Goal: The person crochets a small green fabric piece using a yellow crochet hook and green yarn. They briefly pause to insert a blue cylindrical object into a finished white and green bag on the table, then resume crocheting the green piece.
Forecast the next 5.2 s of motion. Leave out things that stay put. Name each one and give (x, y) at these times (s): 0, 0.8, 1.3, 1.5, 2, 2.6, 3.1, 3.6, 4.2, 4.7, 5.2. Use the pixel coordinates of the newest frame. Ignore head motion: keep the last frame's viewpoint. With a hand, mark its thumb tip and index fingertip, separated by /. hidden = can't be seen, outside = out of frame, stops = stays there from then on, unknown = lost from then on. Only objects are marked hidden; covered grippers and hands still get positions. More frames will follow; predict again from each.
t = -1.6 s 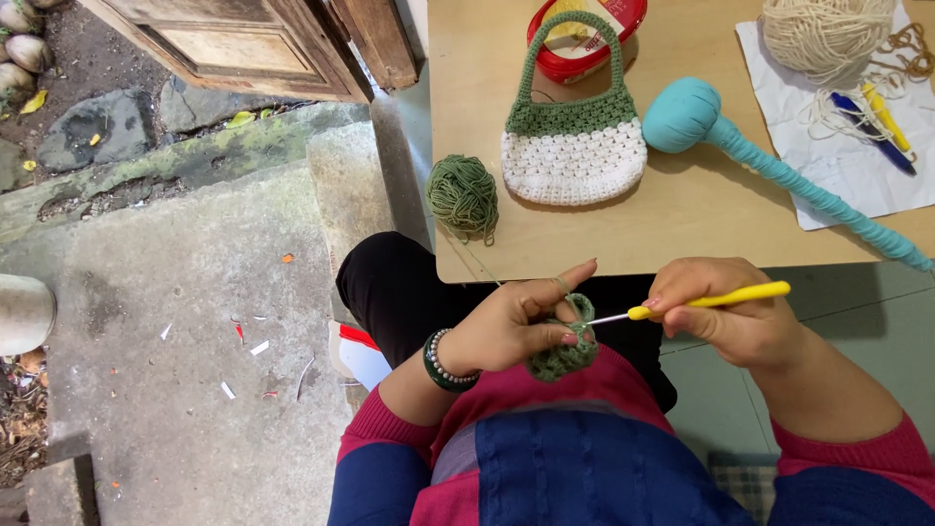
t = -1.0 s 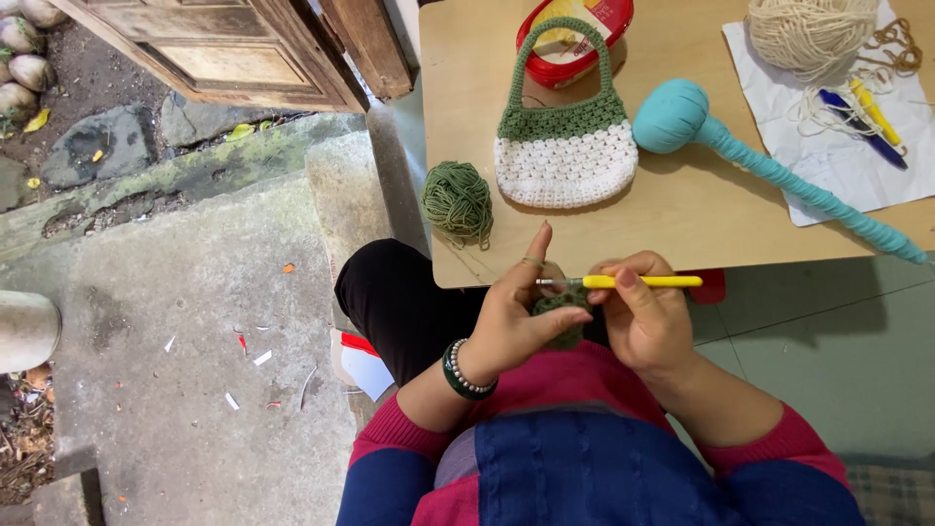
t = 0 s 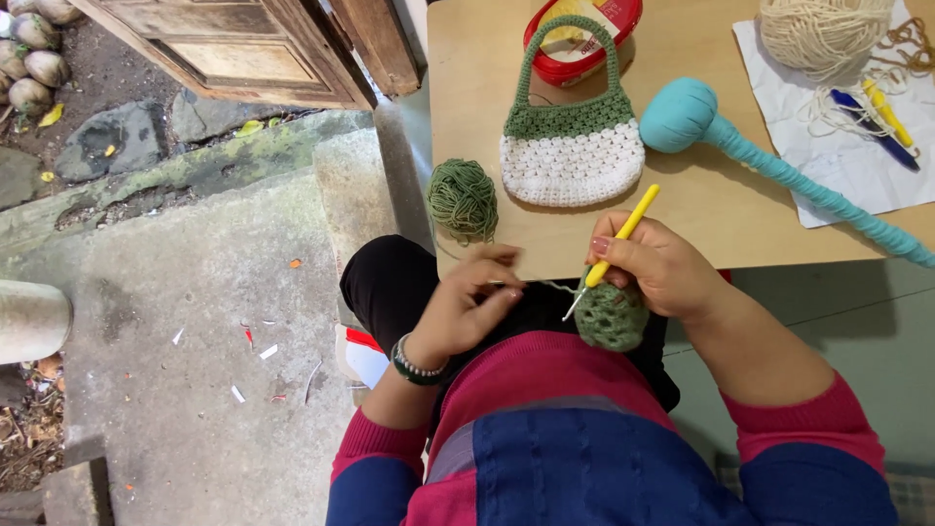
yellow crochet hook: (612, 250) (597, 268) (606, 284) (604, 286) (598, 295) (637, 316) (631, 318) (616, 302) (620, 305) (649, 328) (660, 343)
small green crochet piece: (611, 314) (563, 304) (555, 303) (551, 282) (548, 271) (549, 338) (562, 313) (553, 296) (553, 293) (554, 333) (546, 357)
left hand: (518, 293)/(522, 283) (572, 341)/(563, 248) (565, 299)/(554, 251) (552, 280)/(538, 241) (556, 287)/(526, 239) (556, 322)/(543, 262) (558, 315)/(553, 263) (559, 308)/(529, 255) (552, 301)/(522, 246) (553, 320)/(541, 260) (556, 342)/(550, 343)
right hand: (594, 243)/(595, 259) (581, 259)/(576, 274) (590, 275)/(575, 277) (600, 275)/(585, 276) (611, 296)/(591, 284) (620, 325)/(612, 315) (619, 320)/(607, 310) (617, 294)/(604, 289) (623, 310)/(612, 298) (631, 337)/(623, 325) (646, 356)/(627, 344)

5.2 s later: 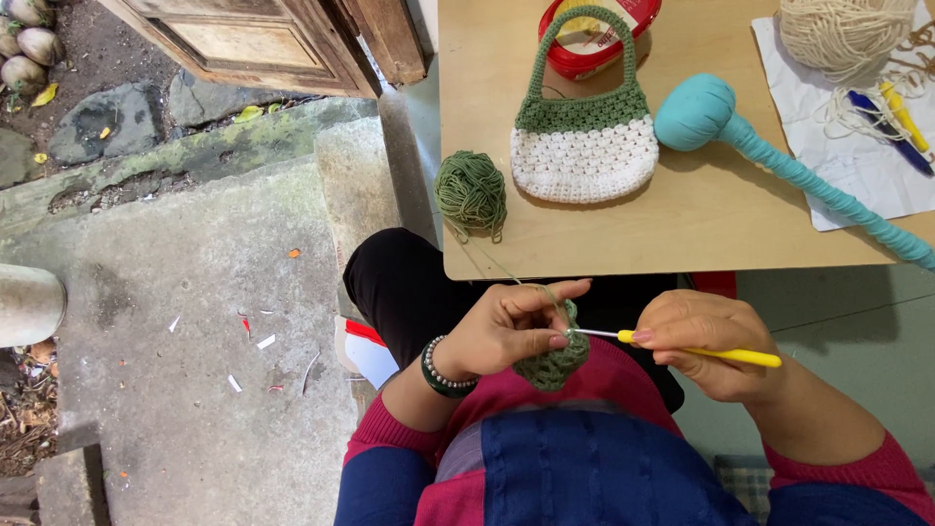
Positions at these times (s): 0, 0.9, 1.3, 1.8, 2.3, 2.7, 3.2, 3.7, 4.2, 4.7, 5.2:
yellow crochet hook: (675, 345) (622, 278) (635, 273) (623, 281) (632, 291) (651, 313) (663, 323) (627, 299) (630, 285) (625, 256) (616, 284)
small green crochet piece: (555, 355) (583, 346) (584, 339) (576, 303) (570, 302) (563, 324) (550, 357) (563, 346) (592, 320) (564, 313) (568, 337)
left hand: (566, 340)/(560, 341) (562, 341)/(573, 257) (561, 332)/(573, 253) (578, 284)/(568, 242) (567, 292)/(534, 229) (560, 313)/(548, 248) (558, 331)/(581, 279) (560, 321)/(569, 266) (561, 330)/(582, 255) (550, 309)/(559, 216) (549, 330)/(567, 236)
right hand: (660, 357)/(641, 344) (624, 273)/(602, 279) (620, 275)/(618, 278) (613, 273)/(612, 275) (627, 287)/(623, 282) (632, 318)/(634, 310) (640, 331)/(637, 321) (619, 299)/(600, 303) (609, 285)/(591, 295) (610, 257)/(603, 264) (590, 287)/(599, 287)

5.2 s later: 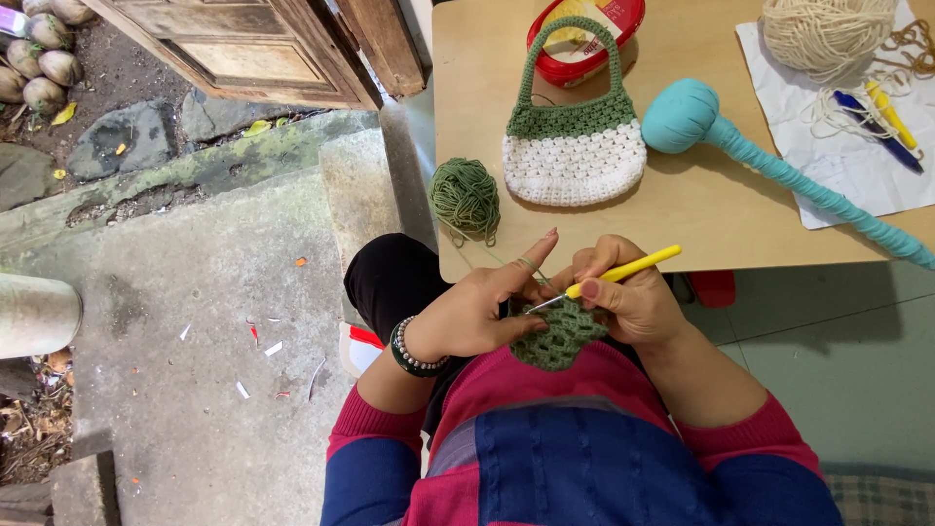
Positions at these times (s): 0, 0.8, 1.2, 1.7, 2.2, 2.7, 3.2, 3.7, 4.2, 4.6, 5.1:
yellow crochet hook: (605, 279) (647, 309) (597, 331) (625, 340) (595, 280) (584, 278) (622, 299) (645, 324) (601, 281) (591, 284) (613, 289)
small green crochet piece: (558, 332) (569, 344) (559, 331) (559, 330) (549, 325) (546, 294) (560, 314) (546, 363) (548, 304) (545, 290) (553, 294)
left hand: (539, 325)/(554, 233) (552, 323)/(562, 246) (553, 320)/(554, 242) (533, 306)/(561, 262) (547, 313)/(559, 244) (551, 265)/(512, 242) (551, 295)/(527, 235) (549, 339)/(560, 279) (549, 303)/(535, 237) (542, 284)/(511, 236) (552, 292)/(517, 236)
right hand: (580, 283)/(589, 283) (608, 311)/(623, 308) (569, 316)/(565, 318) (589, 341)/(586, 332) (599, 274)/(582, 277) (590, 273)/(570, 266) (618, 306)/(604, 290) (640, 335)/(621, 326) (607, 271)/(586, 271) (596, 275)/(579, 272) (622, 287)/(604, 274)

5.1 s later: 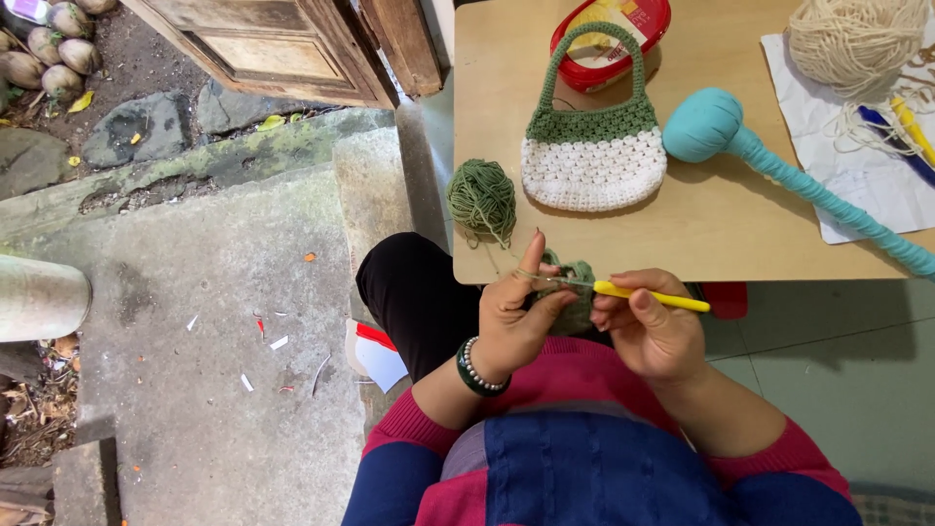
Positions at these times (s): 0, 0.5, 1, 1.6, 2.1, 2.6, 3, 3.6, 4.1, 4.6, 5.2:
yellow crochet hook: (628, 292) (652, 318) (658, 341) (639, 308) (627, 302) (622, 298) (606, 289) (654, 321) (677, 314) (613, 275) (624, 287)
small green crochet piece: (570, 295) (557, 346) (552, 364) (571, 312) (575, 302) (574, 298) (544, 249) (572, 319) (558, 348) (566, 332) (575, 345)
left hand: (569, 293)/(535, 235) (566, 330)/(557, 257) (569, 354)/(590, 284) (574, 311)/(560, 250) (579, 310)/(551, 233) (581, 308)/(542, 230) (574, 277)/(541, 252) (566, 326)/(552, 272) (568, 346)/(586, 311) (564, 322)/(536, 229) (569, 343)/(553, 227)
right hand: (638, 291)/(619, 277) (641, 324)/(628, 314) (634, 346)/(620, 339) (635, 308)/(621, 303) (631, 296)/(613, 291) (625, 291)/(607, 284) (613, 282)/(592, 277) (643, 332)/(634, 317) (672, 324)/(647, 322) (613, 265)/(600, 272) (613, 283)/(604, 293)

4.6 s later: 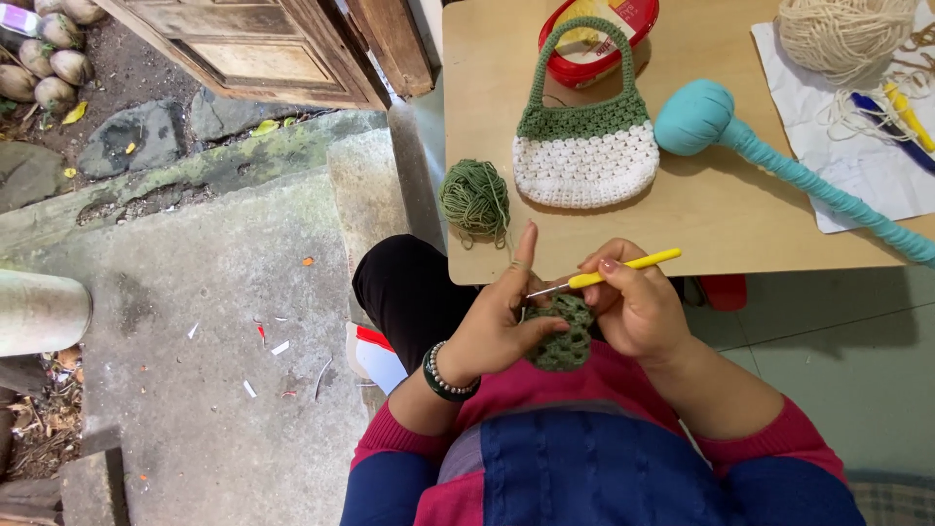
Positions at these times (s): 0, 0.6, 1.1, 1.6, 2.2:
yellow crochet hook: (605, 273) (615, 286) (645, 303) (611, 347) (651, 348)
small green crochet piece: (560, 332) (567, 345) (558, 353) (550, 342) (558, 311)
left hand: (556, 322)/(526, 230) (562, 343)/(542, 227) (560, 338)/(566, 251) (559, 334)/(562, 251) (536, 317)/(545, 306)
right hand: (604, 263)/(592, 271) (603, 281)/(596, 291) (642, 305)/(626, 301) (585, 341)/(583, 329) (633, 361)/(616, 344)

